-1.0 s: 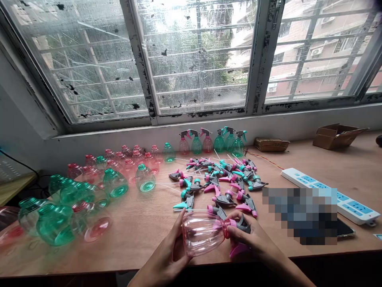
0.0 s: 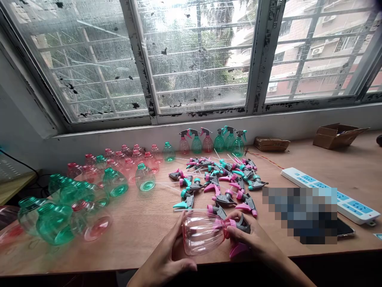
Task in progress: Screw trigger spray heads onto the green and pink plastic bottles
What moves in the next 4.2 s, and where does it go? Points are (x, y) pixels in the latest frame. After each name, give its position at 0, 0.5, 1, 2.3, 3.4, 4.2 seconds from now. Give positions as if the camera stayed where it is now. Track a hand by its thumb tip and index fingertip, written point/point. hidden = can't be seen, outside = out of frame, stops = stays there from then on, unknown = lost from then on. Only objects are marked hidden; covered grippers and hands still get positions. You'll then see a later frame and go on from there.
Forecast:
left hand: (197, 267)/(186, 209) (192, 259)/(184, 211) (190, 251)/(185, 210) (192, 251)/(182, 208) (192, 254)/(184, 209) (192, 249)/(183, 208)

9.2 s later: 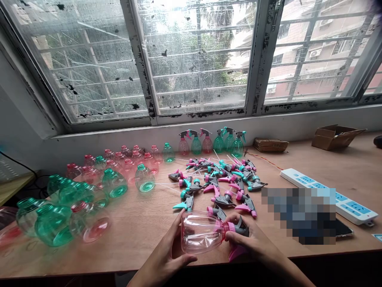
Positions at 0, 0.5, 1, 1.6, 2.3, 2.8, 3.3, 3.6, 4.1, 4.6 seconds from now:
left hand: (192, 256)/(183, 211) (193, 257)/(184, 211) (193, 257)/(184, 211) (193, 257)/(184, 211) (192, 254)/(183, 208) (195, 260)/(186, 209) (194, 254)/(184, 208) (194, 262)/(186, 211) (194, 264)/(184, 210) (193, 260)/(184, 210)

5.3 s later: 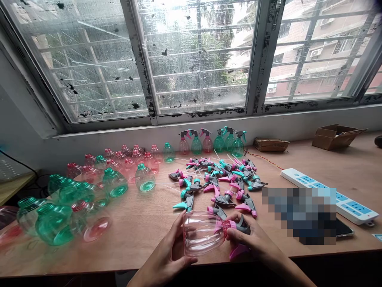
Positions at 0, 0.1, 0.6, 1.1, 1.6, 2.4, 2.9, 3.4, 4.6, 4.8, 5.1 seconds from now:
left hand: (194, 259)/(187, 211) (195, 259)/(189, 212) (193, 254)/(185, 209) (196, 260)/(183, 207) (192, 257)/(184, 209) (195, 271)/(188, 214) (191, 253)/(184, 209) (193, 262)/(186, 211) (192, 254)/(184, 208) (194, 258)/(184, 208) (194, 262)/(186, 209)

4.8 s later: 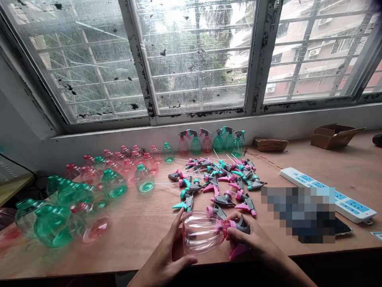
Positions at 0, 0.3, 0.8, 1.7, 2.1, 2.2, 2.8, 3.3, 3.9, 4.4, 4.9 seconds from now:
left hand: (194, 259)/(183, 208) (194, 262)/(186, 210) (193, 264)/(184, 210) (194, 255)/(186, 211) (191, 252)/(184, 210) (193, 258)/(183, 209) (193, 264)/(184, 210) (191, 258)/(186, 210) (194, 262)/(186, 210) (193, 261)/(185, 210) (195, 267)/(186, 212)

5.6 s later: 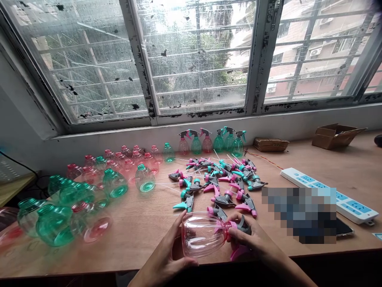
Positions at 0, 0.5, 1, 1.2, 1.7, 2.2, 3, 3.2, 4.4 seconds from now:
left hand: (194, 264)/(187, 212) (194, 263)/(187, 212) (194, 261)/(187, 211) (194, 263)/(186, 212) (194, 262)/(187, 212) (194, 262)/(187, 214) (194, 262)/(187, 213) (194, 263)/(187, 213) (193, 251)/(185, 211)

